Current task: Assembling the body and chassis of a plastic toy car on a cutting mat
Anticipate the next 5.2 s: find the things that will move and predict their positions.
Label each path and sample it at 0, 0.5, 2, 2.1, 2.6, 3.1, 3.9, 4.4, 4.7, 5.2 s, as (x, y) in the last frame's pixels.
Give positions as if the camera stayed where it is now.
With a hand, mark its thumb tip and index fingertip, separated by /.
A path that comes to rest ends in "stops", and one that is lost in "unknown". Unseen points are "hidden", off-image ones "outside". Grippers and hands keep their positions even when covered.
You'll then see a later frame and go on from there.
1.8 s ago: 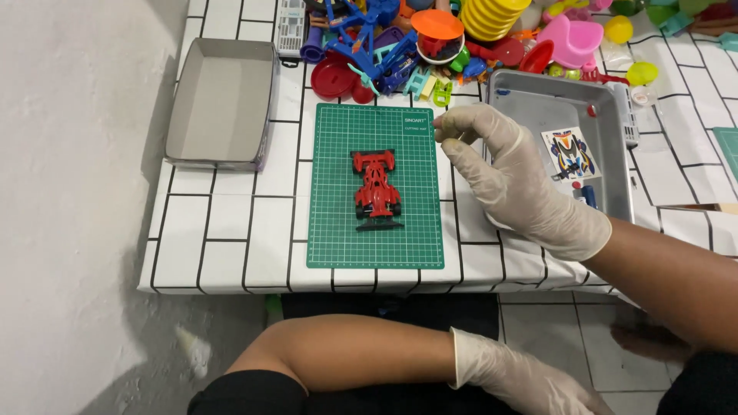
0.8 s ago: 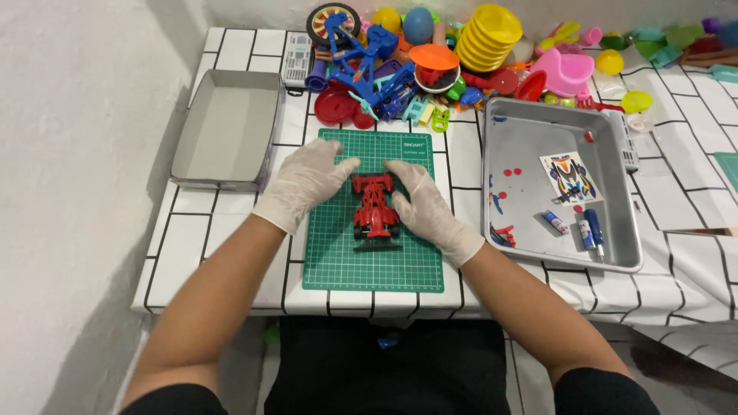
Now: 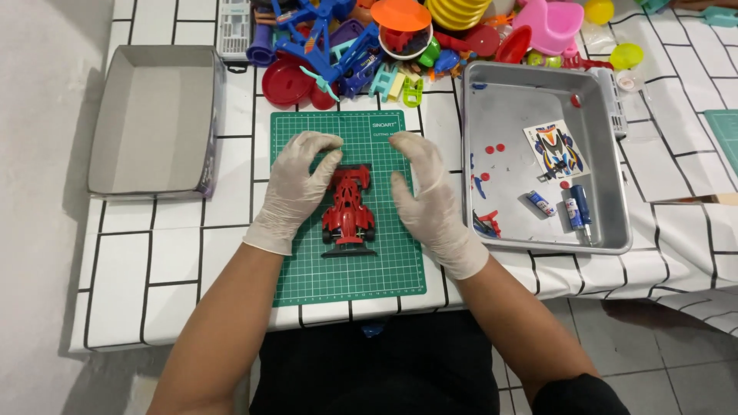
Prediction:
small red roller: (484, 176) (484, 175) (368, 168) stops
left hand: (342, 152)/(341, 144) (342, 154)/(343, 150) (361, 186)/(361, 155) (361, 185)/(361, 155) (361, 187)/(363, 151) (359, 190)/(361, 147) (358, 190)/(360, 143) (359, 192)/(358, 144) (353, 182)/(360, 147) (352, 180)/(361, 149)
right hand: (396, 174)/(389, 139) (488, 178)/(482, 166) (366, 171)/(365, 161) (368, 171)/(364, 161) (368, 171)/(364, 160) (369, 172)/(363, 163) (375, 177)/(370, 164) (389, 180)/(386, 159) (522, 166)/(514, 160) (511, 172)/(507, 168)

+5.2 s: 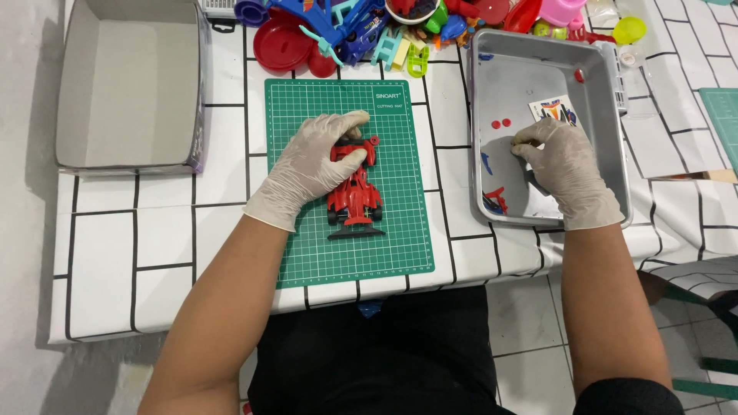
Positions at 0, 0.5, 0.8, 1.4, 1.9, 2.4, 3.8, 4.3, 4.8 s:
tiny silver screw: hidden (496, 139) (425, 138) (374, 137) (374, 137) (376, 158) (366, 135) (363, 137) (360, 137)
left hand: (361, 153)/(370, 120) (367, 164)/(371, 116) (369, 177)/(368, 115) (368, 176)/(365, 112) (369, 175)/(364, 110) (360, 175)/(357, 113) (366, 176)/(356, 106) (369, 168)/(354, 101) (366, 166)/(353, 101)
right hand: (517, 147)/(513, 144) (501, 135)/(498, 134) (423, 137)/(424, 136) (380, 137)/(378, 135) (378, 134)/(375, 134) (383, 166)/(374, 155) (367, 133)/(369, 132) (370, 134)/(367, 135) (366, 132)/(364, 134)

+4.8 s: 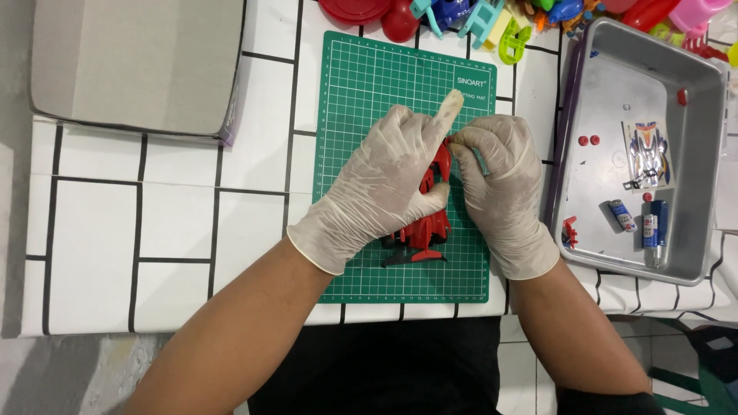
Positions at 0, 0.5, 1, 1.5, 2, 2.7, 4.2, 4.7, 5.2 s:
left hand: (444, 175)/(457, 94) (443, 172)/(459, 93) (445, 174)/(462, 96) (443, 178)/(465, 98) (441, 181)/(466, 100) (442, 179)/(467, 100) (445, 183)/(467, 101) stops
right hand: (458, 136)/(457, 138) (464, 137)/(456, 136) (461, 140)/(461, 137) (463, 144)/(468, 140) (467, 143)/(465, 140) (466, 145)/(465, 143) (480, 153)/(476, 141) (465, 152)/(465, 146) (463, 153)/(469, 147)

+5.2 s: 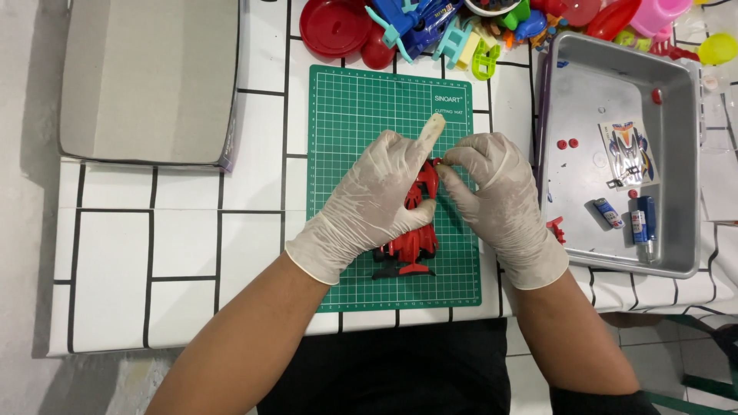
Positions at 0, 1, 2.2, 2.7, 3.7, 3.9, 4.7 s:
red toy car: (412, 226) (422, 231) (440, 251) (430, 236) (431, 234) (430, 233) (447, 234)
small red roller: (562, 144) (562, 144) (595, 155) (461, 289) (449, 282) (450, 276) (450, 276)
left hand: (429, 194)/(441, 119) (431, 205)/(444, 128) (435, 199)/(454, 132) (440, 228)/(456, 142) (437, 229)/(452, 140) (438, 228)/(450, 141) (438, 221)/(455, 140)
right hand: (441, 164)/(446, 158) (444, 165)/(447, 165) (587, 155)/(593, 155) (447, 294)/(455, 278) (437, 289)/(441, 268) (458, 292)/(468, 278) (597, 178)/(595, 166)

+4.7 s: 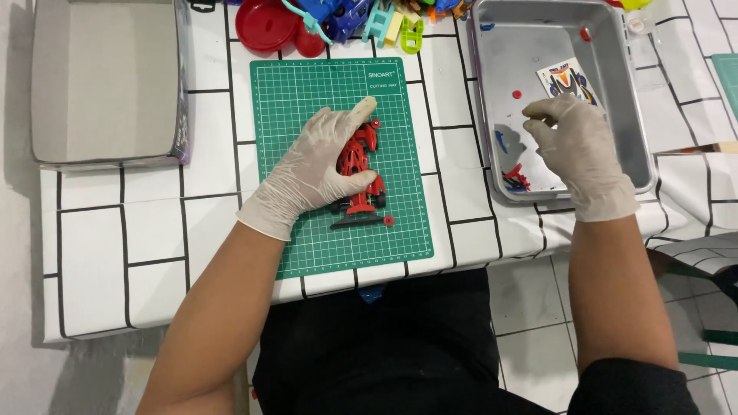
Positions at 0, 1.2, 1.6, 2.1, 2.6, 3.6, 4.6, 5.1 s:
red toy car: (359, 173) (356, 173) (347, 188) stops
tiny silver screw: hidden (482, 177) (440, 188) (402, 169) (401, 179) (416, 190) (431, 228) (432, 233)
left hand: (374, 176)/(374, 100) (377, 180)/(372, 101) (392, 173)/(394, 122) (408, 179)/(405, 162) (400, 177)/(401, 168) (395, 181)/(396, 167) (432, 228)/(433, 225) (437, 233)/(436, 226)
right hand: (529, 123)/(527, 113) (487, 180)/(484, 180) (447, 180)/(443, 182) (408, 171)/(403, 171) (406, 180)/(409, 169) (412, 178)/(418, 175) (426, 231)/(441, 223) (427, 233)/(443, 229)

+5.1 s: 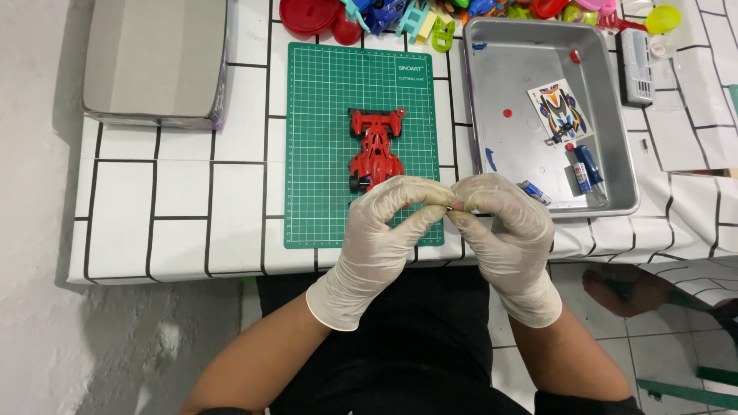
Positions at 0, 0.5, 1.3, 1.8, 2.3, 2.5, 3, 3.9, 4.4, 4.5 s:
red toy car: (376, 156) (373, 150) (368, 148) (363, 148) (362, 147) (361, 147) (360, 146) (370, 146) stops
tiny silver screw: (449, 207) (420, 202) (400, 201) stops
left hand: (453, 207)/(454, 199) (388, 213)/(394, 175) (389, 206)/(398, 174) (388, 201)/(394, 174) (391, 196)/(392, 176) (389, 196)/(391, 176) (389, 192)/(390, 175) (392, 204)/(396, 175) stops
right hand: (443, 209)/(459, 207) (418, 205)/(421, 199) (405, 201)/(402, 195) (405, 202)/(400, 198) (405, 201)/(404, 200) (404, 201)/(402, 199) (406, 203)/(403, 200) (411, 206)/(401, 194) (408, 202)/(401, 199) (407, 204)/(402, 201)

